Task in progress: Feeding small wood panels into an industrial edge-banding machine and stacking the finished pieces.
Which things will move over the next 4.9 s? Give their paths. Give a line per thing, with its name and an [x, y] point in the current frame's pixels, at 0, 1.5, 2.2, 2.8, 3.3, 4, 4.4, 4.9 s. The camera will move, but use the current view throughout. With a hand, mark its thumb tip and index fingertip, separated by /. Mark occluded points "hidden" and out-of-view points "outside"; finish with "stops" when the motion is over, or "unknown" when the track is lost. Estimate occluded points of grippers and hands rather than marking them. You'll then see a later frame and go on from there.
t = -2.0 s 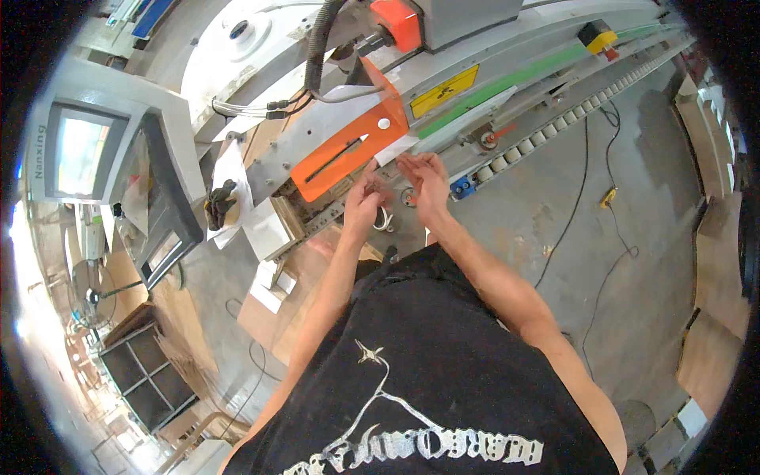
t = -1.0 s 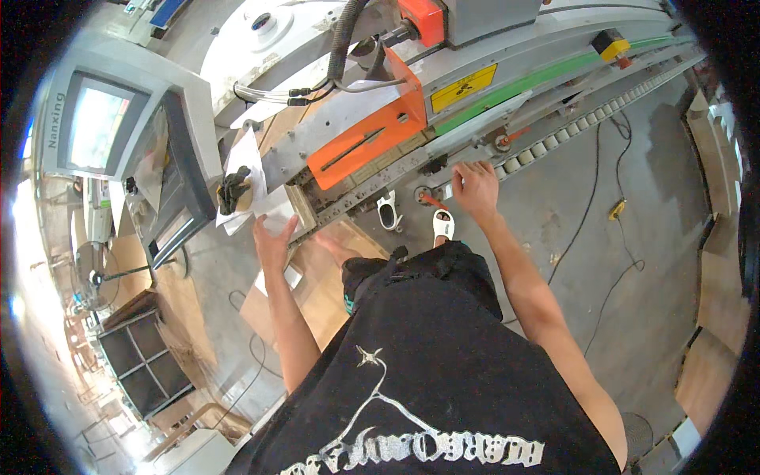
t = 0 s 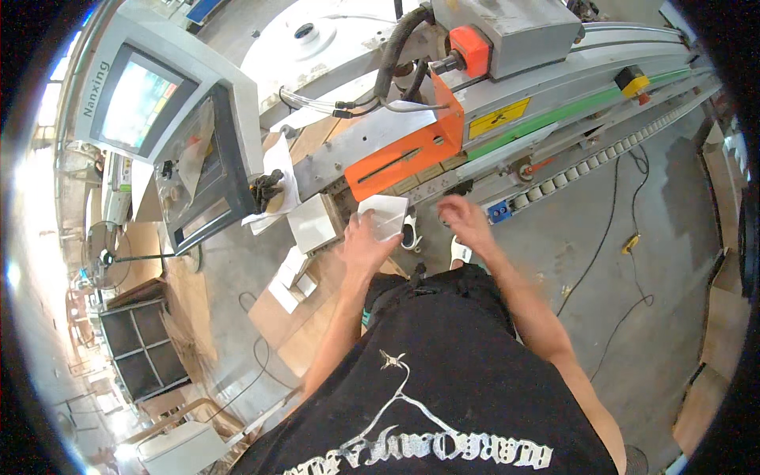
small white wood panel: [382, 216] [440, 169] hidden hidden hidden hidden hidden hidden
small white wood panel: [311, 223] [311, 223] [311, 223] [311, 218] [367, 218] [388, 199] [388, 192] [389, 193]
left hand: [396, 237]/[368, 211] [394, 211]/[396, 183] [400, 228]/[406, 217] [336, 230]/[301, 230] [388, 234]/[354, 220] [374, 217]/[362, 210] [366, 214]/[367, 208] [364, 215]/[365, 208]
right hand: [446, 212]/[442, 207] [446, 197]/[446, 190] [498, 193]/[498, 183] [488, 200]/[487, 195] [488, 200]/[488, 197] [394, 233]/[387, 223] [393, 221]/[386, 207] [396, 218]/[394, 208]

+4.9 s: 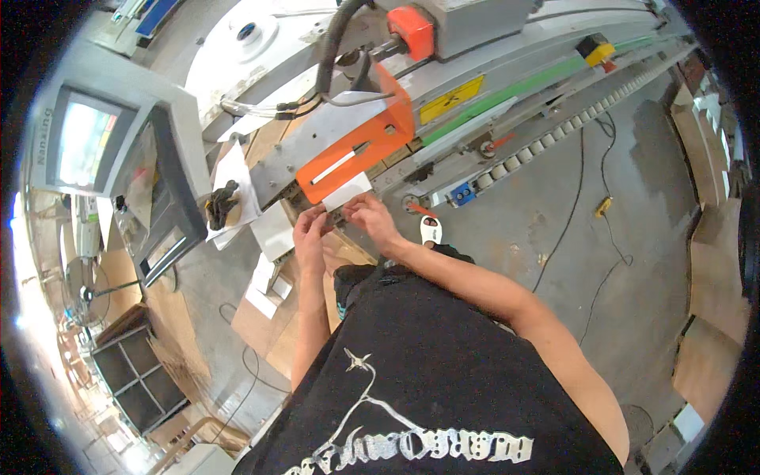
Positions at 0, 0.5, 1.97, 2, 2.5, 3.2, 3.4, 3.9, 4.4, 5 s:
small white wood panel: [344, 189] [340, 187] [388, 160] [394, 157] [478, 123] hidden hidden hidden hidden hidden
small white wood panel: [273, 230] [273, 230] [273, 230] [273, 230] [273, 230] [276, 222] [276, 227] [321, 215] [336, 198] [337, 193]
left hand: [322, 216]/[322, 208] [318, 212]/[317, 204] [359, 200]/[355, 174] [365, 197]/[362, 171] [386, 191]/[387, 178] [297, 231]/[266, 232] [300, 233]/[266, 235] [336, 233]/[304, 215] [345, 211]/[318, 200] [320, 226]/[319, 213]
right hand: [355, 214]/[351, 204] [359, 204]/[361, 182] [409, 178]/[412, 170] [415, 173]/[417, 166] [464, 137]/[464, 133] [449, 181]/[448, 178] [447, 181]/[447, 177] [448, 181]/[449, 180] [383, 228]/[376, 218] [359, 210]/[354, 196]

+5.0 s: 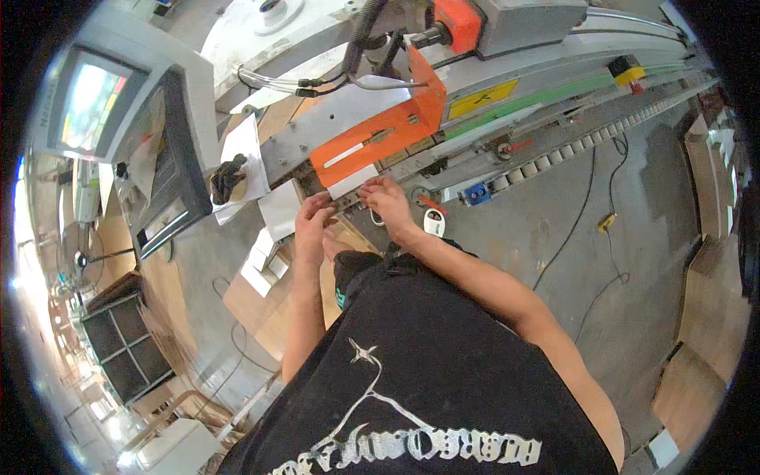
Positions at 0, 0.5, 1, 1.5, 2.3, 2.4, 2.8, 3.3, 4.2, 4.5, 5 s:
small white wood panel: [350, 178] [390, 159] [483, 131] hidden hidden hidden hidden hidden hidden hidden hidden
small white wood panel: [280, 209] [280, 209] [280, 209] [280, 209] [306, 201] [329, 196] [340, 182] [340, 181] [397, 152] [427, 141] hidden
left hand: [328, 209]/[329, 196] [361, 201]/[366, 183] [430, 183]/[437, 164] [297, 214]/[287, 209] [330, 217]/[294, 201] [350, 214]/[314, 195] [348, 194]/[323, 182] [324, 206]/[324, 198] [379, 201]/[379, 175] [417, 183]/[423, 164] [355, 215]/[351, 206]
right hand: [371, 198]/[367, 183] [412, 182]/[416, 168] [480, 150]/[486, 144] [474, 175]/[474, 169] [476, 175]/[475, 169] [475, 173]/[475, 167] [413, 198]/[409, 192] [359, 203]/[348, 196] [422, 172]/[419, 168] [462, 153]/[455, 150] [493, 164]/[491, 158]

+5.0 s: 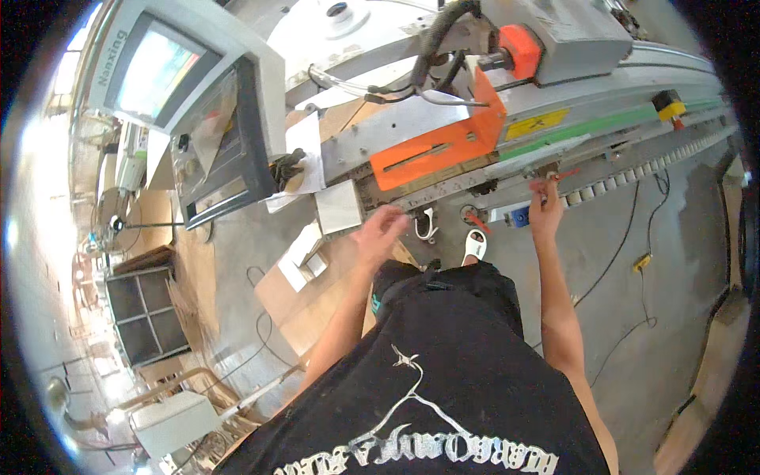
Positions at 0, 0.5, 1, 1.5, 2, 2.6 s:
small white wood panel: [338, 205] [349, 199] [372, 185] [375, 185] [407, 182] [465, 163]
left hand: [405, 221]/[402, 212] [346, 226]/[336, 220] [363, 214]/[356, 206] [363, 217]/[362, 206] [380, 216]/[381, 198] [437, 201]/[442, 177]
right hand: [540, 189]/[539, 183] [484, 211]/[484, 207] [406, 234]/[397, 225] [405, 214]/[400, 202] [434, 203]/[431, 193] [488, 189]/[492, 181]

